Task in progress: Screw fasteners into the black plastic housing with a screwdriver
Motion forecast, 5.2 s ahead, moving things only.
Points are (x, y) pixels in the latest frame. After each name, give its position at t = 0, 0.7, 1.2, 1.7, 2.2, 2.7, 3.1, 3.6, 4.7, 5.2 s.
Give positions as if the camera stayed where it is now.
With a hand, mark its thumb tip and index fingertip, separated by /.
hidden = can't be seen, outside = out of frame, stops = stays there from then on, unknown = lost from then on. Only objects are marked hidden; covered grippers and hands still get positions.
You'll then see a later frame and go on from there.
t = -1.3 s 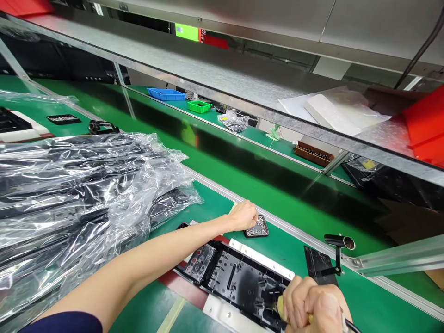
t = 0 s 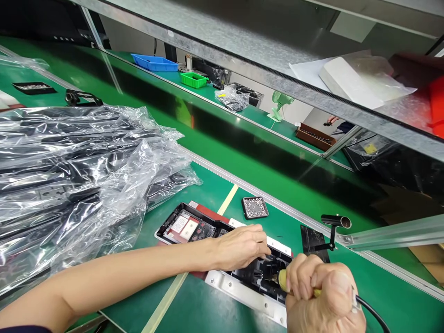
yellow-handled corded screwdriver: (298, 284) (298, 284) (302, 286) (303, 286) (306, 291) (305, 291) (303, 288) (300, 287) hidden (309, 296)
left hand: (261, 254)/(268, 257) (259, 248)/(267, 254) (256, 203)/(255, 209) (259, 208)/(257, 212) (251, 212)/(254, 218) (240, 262)/(239, 268) (238, 263)/(240, 267) (223, 261)/(238, 265) (258, 205)/(254, 205) (244, 222)/(247, 228)
right hand: (329, 269)/(316, 294) (328, 268)/(317, 295) (332, 273)/(316, 292) (333, 278)/(317, 295) (332, 271)/(319, 296) stops

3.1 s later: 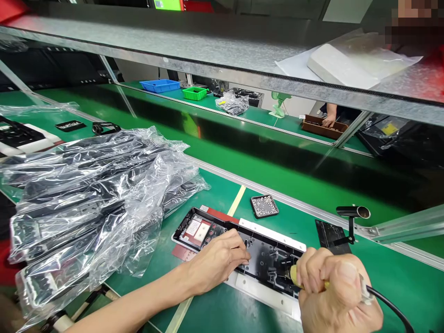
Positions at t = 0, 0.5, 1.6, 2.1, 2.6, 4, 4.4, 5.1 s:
yellow-handled corded screwdriver: (308, 278) (305, 278) hidden (313, 285) (309, 281) (307, 279) (303, 276) (298, 273)
left hand: (249, 260)/(252, 264) (235, 260)/(250, 263) (266, 204)/(262, 204) (251, 220)/(255, 226) (254, 242)/(253, 247) (249, 244)/(257, 243) (255, 243)/(262, 243) (254, 229)/(261, 227)

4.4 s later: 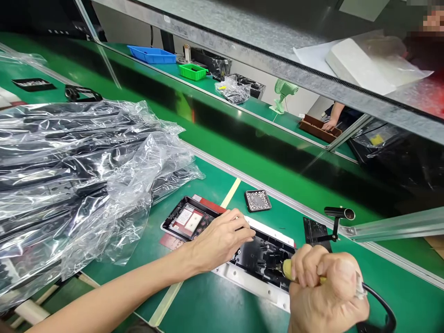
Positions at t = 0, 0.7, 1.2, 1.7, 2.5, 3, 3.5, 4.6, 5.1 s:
yellow-handled corded screwdriver: (302, 274) (297, 270) (296, 267) stops
left hand: (250, 236)/(256, 237) (251, 223)/(258, 222) (243, 224)/(251, 219) (241, 223)/(250, 219) (241, 225)/(250, 221) stops
right hand: (340, 257)/(321, 280) (331, 248)/(318, 275) (330, 247)/(317, 273) (334, 249)/(318, 276) (333, 248)/(316, 275) (335, 249)/(316, 277) (333, 246)/(315, 275) (329, 248)/(315, 276) (325, 250)/(314, 276)

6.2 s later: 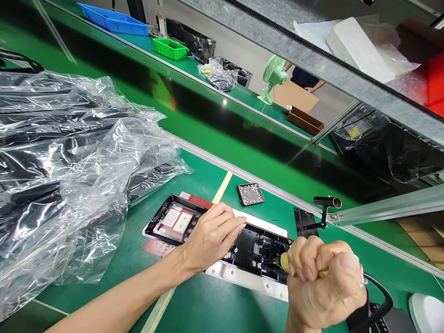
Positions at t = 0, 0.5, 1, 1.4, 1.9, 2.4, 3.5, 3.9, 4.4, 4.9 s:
left hand: (240, 225)/(248, 220) (240, 226)/(248, 220) (240, 225)/(248, 221) (240, 226)/(247, 221) (240, 226)/(247, 221) (239, 226)/(247, 222) (238, 224)/(246, 221) (234, 215)/(242, 215) (237, 220)/(240, 219) (237, 221)/(241, 217)
right hand: (339, 247)/(322, 273) (336, 248)/(321, 272) (337, 250)/(321, 275) (332, 252)/(321, 275) (333, 255)/(322, 277) (332, 254)/(321, 278) (336, 253)/(319, 277) (338, 256)/(321, 280) (338, 258)/(320, 280) (334, 255)/(319, 279)

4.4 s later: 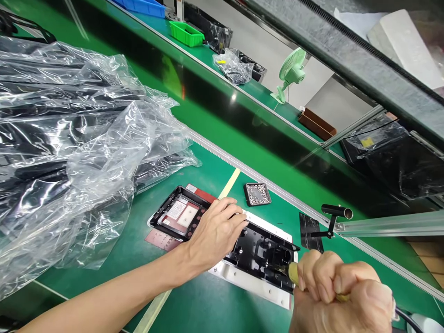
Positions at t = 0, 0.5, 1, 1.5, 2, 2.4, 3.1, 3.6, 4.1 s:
right hand: (368, 281)/(343, 302) (364, 278)/(342, 301) (363, 277)/(342, 301) (361, 277)/(343, 303) (362, 278)/(339, 300) (361, 278)/(340, 303) (360, 278)/(340, 302) (358, 278)/(339, 302) (361, 281)/(339, 305)

